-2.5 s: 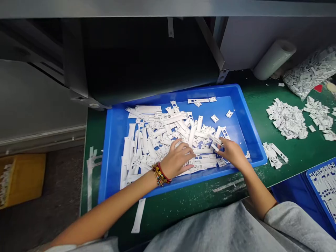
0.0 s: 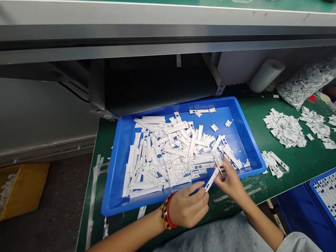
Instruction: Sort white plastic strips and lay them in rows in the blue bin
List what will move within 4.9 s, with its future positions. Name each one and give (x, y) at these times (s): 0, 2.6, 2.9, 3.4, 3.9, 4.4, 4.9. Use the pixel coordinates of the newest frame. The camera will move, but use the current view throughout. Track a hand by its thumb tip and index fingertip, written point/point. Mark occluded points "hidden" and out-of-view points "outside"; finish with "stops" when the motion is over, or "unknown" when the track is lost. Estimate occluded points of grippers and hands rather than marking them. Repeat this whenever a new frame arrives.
bunch of white plastic strips: (219, 164) (247, 205) (227, 226) (236, 204) (234, 197) (252, 196) (249, 182)
small pile of white slotted strips: (275, 163) (275, 163) (275, 163) (275, 163) (275, 163) (275, 163) (264, 156)
white slotted plastic strip: (212, 180) (199, 180) (214, 198) (197, 179) (226, 194) hidden hidden
left hand: (205, 201)/(204, 206) (200, 183)/(189, 153) (214, 190)/(207, 168) (204, 180)/(205, 163) (248, 211)/(231, 182) (262, 195)/(259, 191) (249, 181)/(249, 171)
right hand: (216, 174)/(215, 170) (234, 193)/(224, 191) (223, 200)/(213, 197) (236, 180)/(235, 180) (220, 198)/(222, 192) (241, 189)/(241, 181) (257, 161)/(269, 151)

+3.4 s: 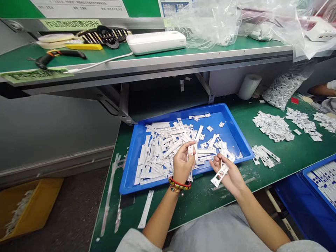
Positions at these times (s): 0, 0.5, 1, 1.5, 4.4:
bunch of white plastic strips: (221, 173) (222, 172) (244, 181) (242, 171) outside
small pile of white slotted strips: (265, 155) (265, 155) (265, 155) (257, 150) hidden
white slotted plastic strip: (190, 154) (214, 167) hidden hidden hidden
left hand: (195, 154)/(196, 143) (231, 179)/(219, 160) (251, 177)/(249, 175) (242, 170)/(241, 161) outside
right hand: (220, 155)/(220, 156) (212, 176)/(214, 172) (235, 177)/(235, 170) (250, 154)/(260, 145) outside

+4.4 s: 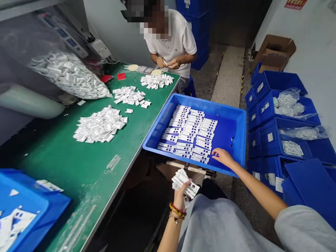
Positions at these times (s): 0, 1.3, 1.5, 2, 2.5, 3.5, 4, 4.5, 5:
bunch of white plastic strips: (185, 184) (177, 145) (177, 144) (178, 144) (178, 145) (178, 145) (179, 145) (181, 142) (178, 143)
white slotted plastic strip: hidden hidden hidden hidden hidden hidden hidden (190, 133) (211, 116)
left hand: (189, 181)/(191, 180) (179, 142)/(179, 139) (179, 142)/(180, 139) (180, 141)/(181, 139) (180, 142)/(180, 139) (181, 143)/(180, 140) (184, 143)/(183, 141) (186, 141)/(186, 141) (183, 142)/(183, 140)
right hand: (214, 158)/(213, 157) (203, 146)/(201, 147) (203, 146)/(201, 147) (204, 141)/(203, 139) (207, 134)/(206, 133) (209, 128)/(208, 127) (210, 124)/(209, 123) (194, 143)/(195, 144) (217, 117)/(216, 117)

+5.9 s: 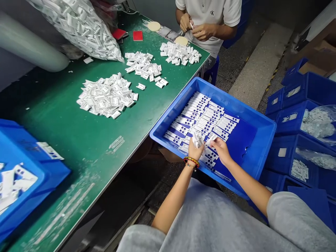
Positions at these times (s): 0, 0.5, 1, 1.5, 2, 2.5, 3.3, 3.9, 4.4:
bunch of white plastic strips: (197, 139) (196, 139) (200, 141) (203, 144) (201, 146) (202, 145) (209, 148) stops
white slotted plastic strip: (212, 140) (236, 120) (228, 116) hidden hidden hidden hidden hidden hidden
white slotted plastic strip: hidden hidden hidden hidden (225, 162) (221, 168) (224, 173) stops
right hand: (211, 140)/(211, 139) (235, 117)/(233, 116) (232, 115)/(229, 113) (211, 144)/(210, 142) (228, 165)/(226, 163) (222, 170)/(222, 167) (211, 157)/(213, 155) (230, 166)/(228, 165) (224, 168)/(226, 168)

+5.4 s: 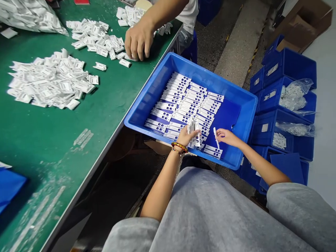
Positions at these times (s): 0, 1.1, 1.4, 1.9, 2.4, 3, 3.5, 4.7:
white slotted plastic strip: hidden hidden hidden hidden (216, 125) (214, 135) hidden hidden
right hand: (215, 138)/(214, 136) (220, 136)/(219, 137) (218, 141)/(217, 137) (211, 137)/(212, 139) (216, 121)/(213, 122) (216, 135)/(213, 133) (203, 128)/(201, 126) (203, 133)/(202, 130)

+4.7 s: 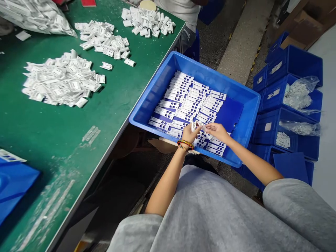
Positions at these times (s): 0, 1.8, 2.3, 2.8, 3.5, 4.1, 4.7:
left hand: (204, 125)/(199, 127) (190, 142)/(193, 139) (108, 227)/(117, 217) outside outside outside outside
right hand: (204, 131)/(204, 128) (221, 125)/(218, 126) unknown

